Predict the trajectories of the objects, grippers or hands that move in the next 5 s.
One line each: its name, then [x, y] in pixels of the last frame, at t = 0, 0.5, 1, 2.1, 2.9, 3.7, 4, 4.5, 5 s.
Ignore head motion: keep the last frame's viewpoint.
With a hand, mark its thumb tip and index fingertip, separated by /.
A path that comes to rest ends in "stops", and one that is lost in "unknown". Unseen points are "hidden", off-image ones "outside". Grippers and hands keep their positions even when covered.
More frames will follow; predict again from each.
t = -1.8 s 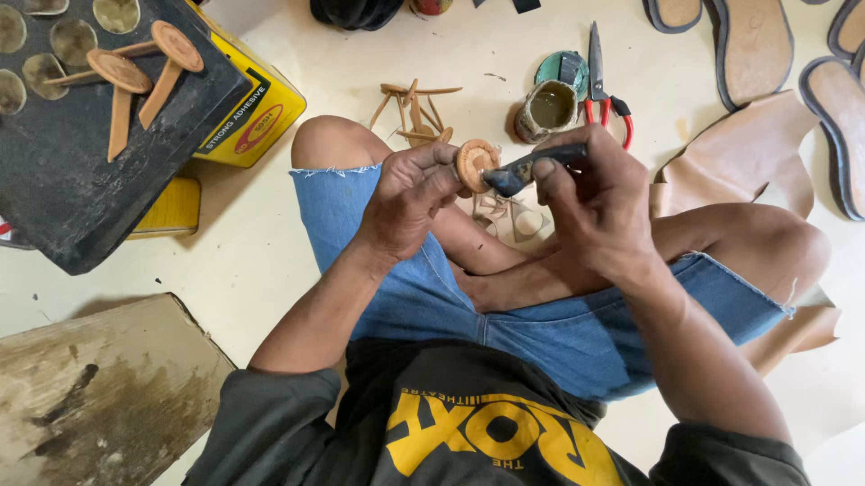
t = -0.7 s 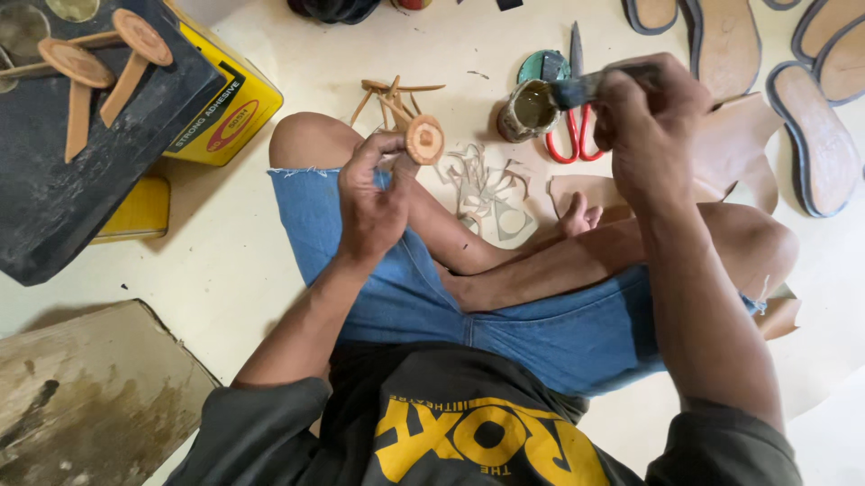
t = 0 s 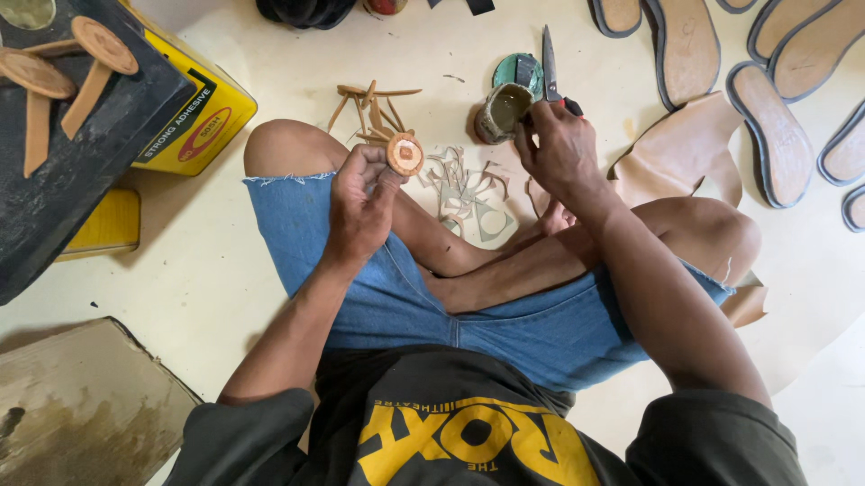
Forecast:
black glue brush: [530, 119] [481, 171] [496, 161] [473, 235] [421, 240] [490, 167] [483, 175] [477, 195] [481, 174]
tan leather disc with straps: [404, 154] [443, 163] [456, 170] [432, 183] [423, 138] [457, 174] [468, 198] [459, 209] [444, 202]
left hand: [403, 163]/[402, 162] [437, 168]/[435, 170] [449, 180]/[447, 178] [411, 181]/[398, 196] [432, 168]/[434, 154] [437, 187]/[446, 196] [448, 193]/[438, 225] [443, 195]/[437, 221] [435, 191]/[404, 212]
right hand: [518, 128]/[528, 126] [491, 172]/[494, 159] [502, 163]/[507, 146] [487, 236]/[463, 221] [425, 243]/[416, 233] [496, 170]/[490, 152] [489, 172]/[479, 156] [477, 198]/[464, 185] [483, 173]/[472, 152]

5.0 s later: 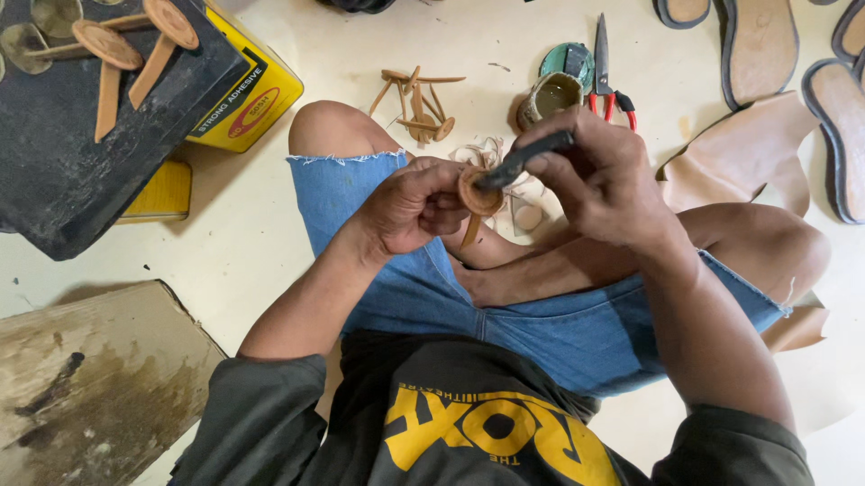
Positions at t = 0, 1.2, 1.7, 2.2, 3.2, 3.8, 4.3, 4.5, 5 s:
black glue brush: [522, 159] [571, 152] [530, 187] [517, 189] [654, 71] [583, 58] [616, 70] [598, 97] [556, 145]
tan leather disc with straps: [480, 190] [287, 131] outside [8, 100] [41, 76] stops
tan leather disc with straps: [395, 77] hidden hidden hidden hidden [392, 46] [391, 55] [413, 91] [481, 143]
left hand: [472, 176]/[439, 195] [289, 170]/[299, 145] [25, 116]/[9, 107] [59, 132]/[6, 112] [376, 75]/[383, 43] [380, 55]/[374, 32] [392, 69]/[382, 65] [413, 103]/[395, 86] [481, 157]/[475, 137]
right hand: [523, 158]/[514, 136] [585, 158]/[581, 161] [535, 181]/[532, 191] [522, 186]/[516, 186] [666, 84]/[668, 69] [574, 100]/[568, 86] [621, 76]/[627, 66] [597, 118]/[600, 112] [558, 152]/[563, 132]

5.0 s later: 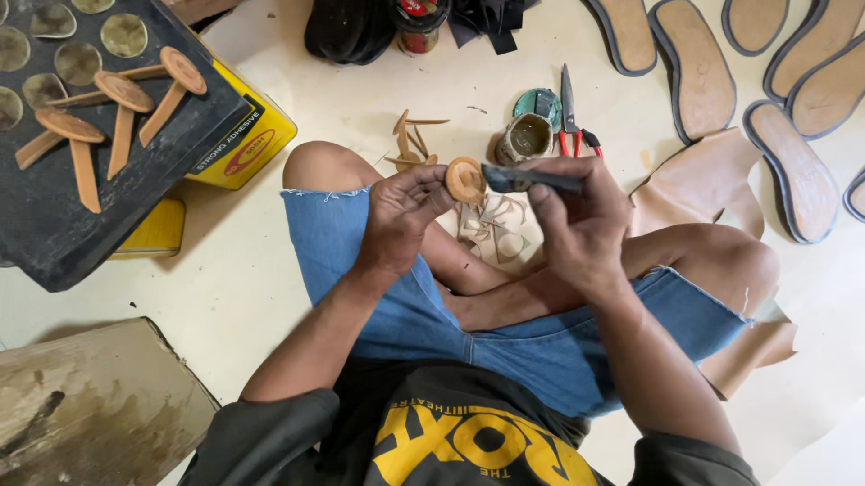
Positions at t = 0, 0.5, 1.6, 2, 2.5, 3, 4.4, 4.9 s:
black glue brush: [530, 180] [529, 191] [517, 217] [480, 268] [460, 246] [535, 180] [510, 226] [503, 253]
tan leather disc with straps: [465, 180] [478, 199] [491, 221] [466, 186] [463, 162] [476, 180] [481, 223] [448, 184]
left hand: [465, 192]/[460, 174] [482, 203]/[480, 192] [480, 216]/[482, 221] [454, 182]/[456, 189] [474, 180]/[467, 173] [469, 197]/[468, 186] [472, 217]/[470, 230] [438, 180]/[435, 193]
right hand: [532, 185]/[535, 168] [541, 188]/[538, 180] [522, 223]/[513, 208] [490, 267]/[477, 263] [467, 247]/[458, 236] [538, 184]/[546, 170] [517, 228]/[509, 223] [512, 254]/[501, 247]

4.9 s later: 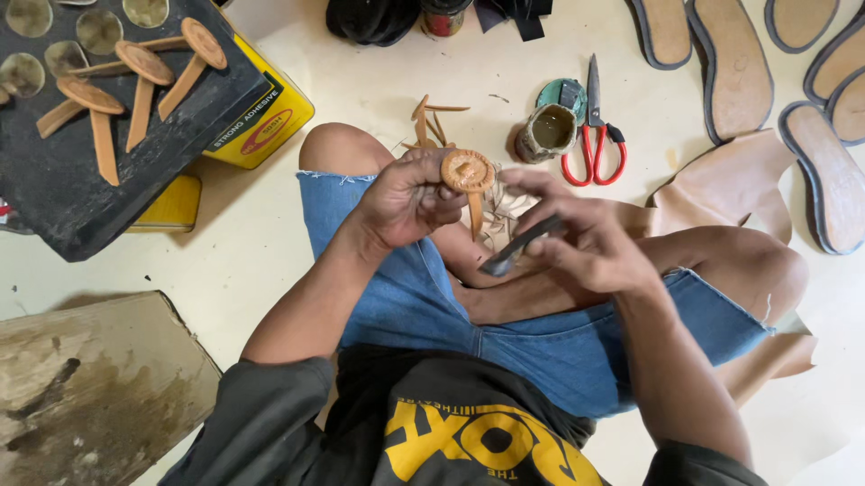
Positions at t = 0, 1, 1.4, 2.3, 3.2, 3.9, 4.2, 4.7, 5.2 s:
black glue brush: [520, 244] [557, 189] [538, 178] [517, 233] [509, 222] [538, 187] [541, 195] [549, 207] [607, 160]
tan leather disc with straps: [466, 170] [483, 167] [502, 198] [495, 213] [487, 220] [485, 199] [490, 184] [490, 181] [469, 160]
left hand: [456, 166]/[452, 179] [473, 176]/[477, 170] [487, 196]/[497, 198] [488, 204]/[489, 221] [489, 210]/[472, 228] [476, 191]/[469, 207] [480, 183]/[491, 184] [480, 179]/[487, 188] [461, 167]/[467, 165]
right hand: [529, 246]/[519, 239] [559, 194]/[564, 180] [548, 182]/[549, 165] [521, 229]/[515, 222] [498, 219]/[480, 216] [549, 189]/[545, 174] [550, 197]/[549, 185] [542, 202]/[542, 189] [614, 158]/[605, 150]

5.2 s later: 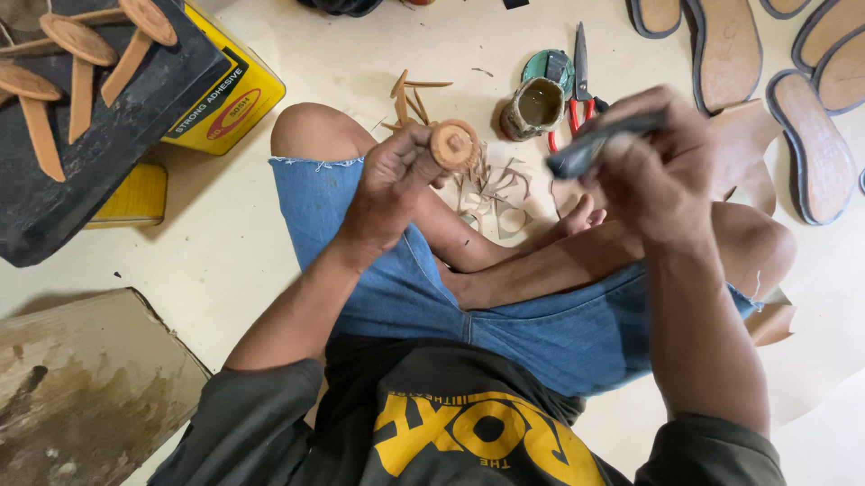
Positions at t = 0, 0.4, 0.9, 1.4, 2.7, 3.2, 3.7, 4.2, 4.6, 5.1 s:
black glue brush: [601, 140] [556, 98] [557, 128] [542, 161] [478, 257] [456, 231] [561, 161] [533, 179] [504, 225] [504, 235]
tan leather disc with straps: [453, 144] [426, 144] [444, 146] [483, 171] [460, 172] [475, 136] [479, 153] [491, 175] [488, 181] [478, 193]
left hand: [445, 152]/[452, 149] [423, 157]/[423, 155] [439, 160]/[434, 155] [471, 176]/[471, 177] [450, 164]/[460, 167] [487, 169]/[477, 153] [470, 176]/[472, 159] [478, 189]/[481, 186] [490, 183]/[488, 194] [468, 185]/[459, 204]
right hand: [609, 138]/[599, 130] [547, 107]/[561, 104] [557, 129]/[549, 116] [552, 161]/[557, 153] [484, 255]/[476, 248] [463, 232]/[455, 221] [565, 165]/[573, 150] [522, 182]/[526, 163] [515, 215]/[498, 210] [565, 213]/[511, 219]

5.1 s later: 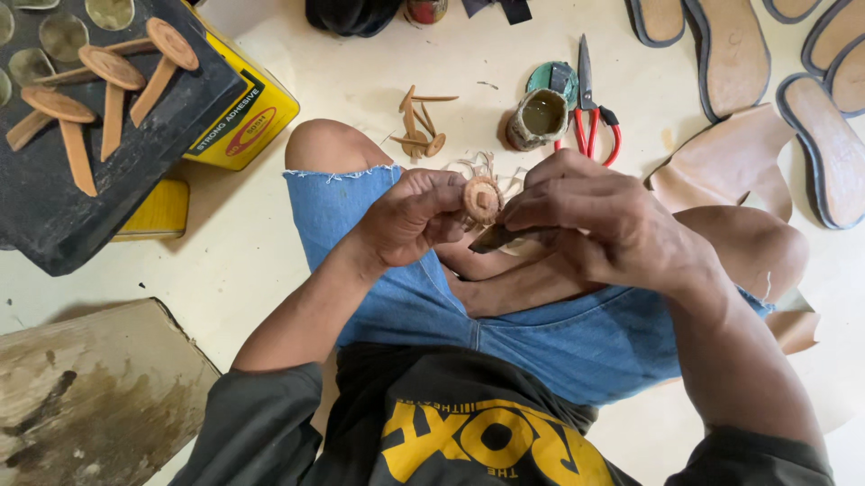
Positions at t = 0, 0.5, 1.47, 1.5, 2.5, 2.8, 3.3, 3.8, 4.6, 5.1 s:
black glue brush: [503, 236] [531, 184] [510, 199] [495, 207] [609, 151] [583, 164] [571, 167] [590, 157] [562, 72] [606, 60]
tan leather disc with straps: [481, 198] [478, 206] [471, 159] [470, 158] [129, 134] outside [32, 146] stops
tan leather disc with straps: hidden hidden hidden hidden hidden hidden hidden hidden [413, 91] [424, 71]
left hand: [469, 190]/[462, 209] [466, 196]/[471, 211] [456, 173]/[459, 168] [452, 171]/[456, 166] [104, 203]/[98, 184] outside outside [377, 115]/[377, 115] [442, 126]/[454, 98] [418, 84]/[414, 84]
right hand: [563, 214]/[509, 220] [540, 184]/[541, 168] [509, 209]/[522, 199] [499, 216]/[513, 206] [621, 156]/[615, 154] [593, 174]/[595, 169] [580, 175]/[581, 166] [596, 160]/[599, 149] [558, 100]/[556, 94] [615, 65]/[617, 55]

